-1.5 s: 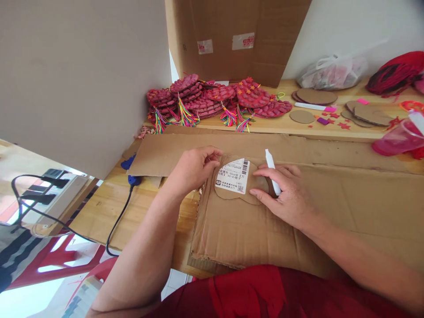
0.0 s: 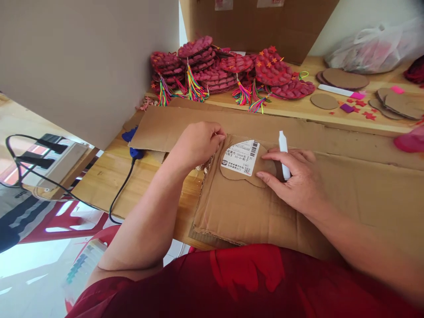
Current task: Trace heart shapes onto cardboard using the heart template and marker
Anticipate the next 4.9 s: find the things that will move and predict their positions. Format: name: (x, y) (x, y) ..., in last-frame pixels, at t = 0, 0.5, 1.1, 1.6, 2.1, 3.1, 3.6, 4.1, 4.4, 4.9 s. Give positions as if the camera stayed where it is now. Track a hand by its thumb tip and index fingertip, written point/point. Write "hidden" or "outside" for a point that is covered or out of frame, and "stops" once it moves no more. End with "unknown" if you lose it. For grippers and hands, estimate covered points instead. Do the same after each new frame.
white marker: (284, 155) (284, 155) (284, 157) (284, 157) (284, 158) (285, 156) (284, 156) (316, 99) (220, 140) (212, 152)
left hand: (221, 137)/(224, 143) (228, 139)/(235, 141) (227, 141)/(236, 141) (236, 147)/(246, 148) (259, 180)/(259, 171) (262, 176)/(258, 166) (260, 176)/(260, 163) (255, 178)/(261, 165) (254, 179)/(259, 169) (252, 180)/(267, 173)
right hand: (259, 170)/(263, 159) (260, 170)/(262, 160) (260, 170)/(262, 160) (260, 170)/(263, 159) (266, 168)/(262, 159) (265, 168)/(264, 159) (265, 168)/(262, 159) (301, 102)/(270, 104) (206, 148)/(213, 154) (205, 159)/(212, 161)

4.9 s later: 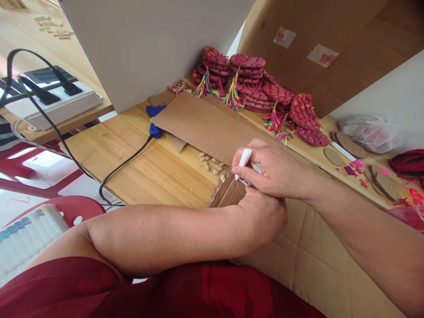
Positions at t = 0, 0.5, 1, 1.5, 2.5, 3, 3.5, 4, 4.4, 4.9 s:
white marker: (242, 163) (246, 151) (247, 150) (252, 149) (274, 149) (286, 150) (295, 155) (300, 160) (301, 166) (311, 176)
left hand: (264, 204)/(275, 202) (268, 202)/(271, 192) (269, 201)/(273, 193) (267, 201)/(273, 191) (264, 201)/(269, 191) (261, 201)/(268, 193) (266, 198)/(271, 190) (266, 197)/(269, 189) (265, 196)/(269, 189) (263, 195)/(270, 188)
right hand: (234, 168)/(237, 172) (237, 155)/(243, 159) (238, 154)/(243, 159) (243, 151)/(247, 156) (267, 150)/(268, 155) (278, 151)/(279, 157) (287, 154)/(286, 159) (291, 159)/(289, 163) (293, 165)/(291, 169) (301, 173)/(297, 178)

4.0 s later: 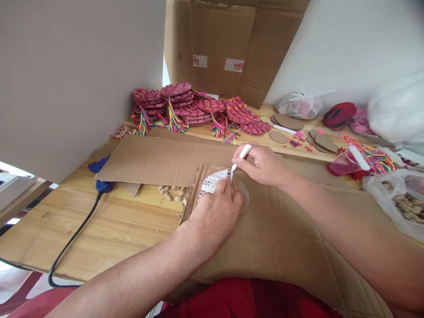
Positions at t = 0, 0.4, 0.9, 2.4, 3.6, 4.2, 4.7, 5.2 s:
white marker: (241, 157) (245, 161) (254, 167) (271, 192) (269, 191) (267, 213) (264, 217) (256, 221)
right hand: (233, 159)/(235, 163) (238, 164)/(240, 167) (245, 168)/(247, 173) (261, 194)/(263, 200) (259, 190)/(262, 197) (257, 212)/(257, 219) (254, 215)/(253, 222) (245, 220)/(245, 226)

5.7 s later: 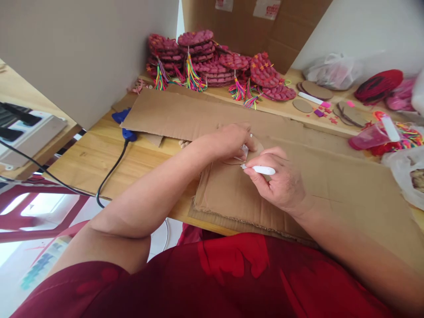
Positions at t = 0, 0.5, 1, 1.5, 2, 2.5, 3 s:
white marker: (258, 170) (254, 178) (254, 177) (263, 181) (288, 173) (296, 163) (292, 164)
right hand: (246, 168)/(249, 171) (241, 177)/(242, 176) (241, 176)/(244, 176) (249, 179)/(251, 180) (273, 172)/(272, 173) (285, 163)/(283, 164) (279, 162)/(278, 165)

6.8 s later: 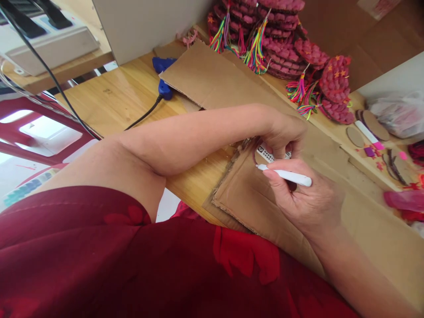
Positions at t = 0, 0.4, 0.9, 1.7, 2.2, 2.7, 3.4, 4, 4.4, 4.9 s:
white marker: (285, 175) (296, 185) (304, 188) (288, 187) (300, 193) (322, 193) (381, 204) (347, 190) (344, 191) (336, 190)
right hand: (266, 171)/(270, 172) (277, 179)/(279, 176) (285, 181)/(286, 179) (270, 180)/(271, 178) (283, 185)/(284, 184) (304, 184)/(302, 184) (352, 199)/(349, 188) (324, 193)/(328, 180) (320, 194)/(325, 182) (312, 194)/(320, 182)

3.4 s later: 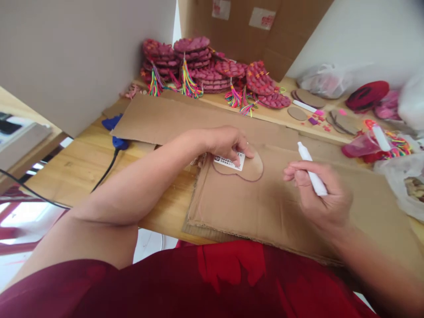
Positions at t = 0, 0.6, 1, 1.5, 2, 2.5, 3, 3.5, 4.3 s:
white marker: (312, 170) (296, 164) (294, 166) (289, 167) (289, 170) (274, 176) (273, 176) (272, 176) (284, 168)
left hand: (236, 163)/(250, 157) (236, 163)/(248, 159) (236, 160)/(246, 160) (236, 160)/(248, 160) (237, 161)/(248, 157) (232, 147)/(250, 148) (227, 147)/(250, 144) (234, 155)/(246, 152) (231, 165)/(229, 141)
right hand: (294, 173)/(289, 165) (281, 174)/(279, 162) (280, 176)/(278, 165) (275, 178)/(274, 166) (274, 178)/(272, 169) (266, 184)/(260, 179) (266, 183)/(258, 178) (267, 182)/(258, 179) (269, 180)/(270, 166)

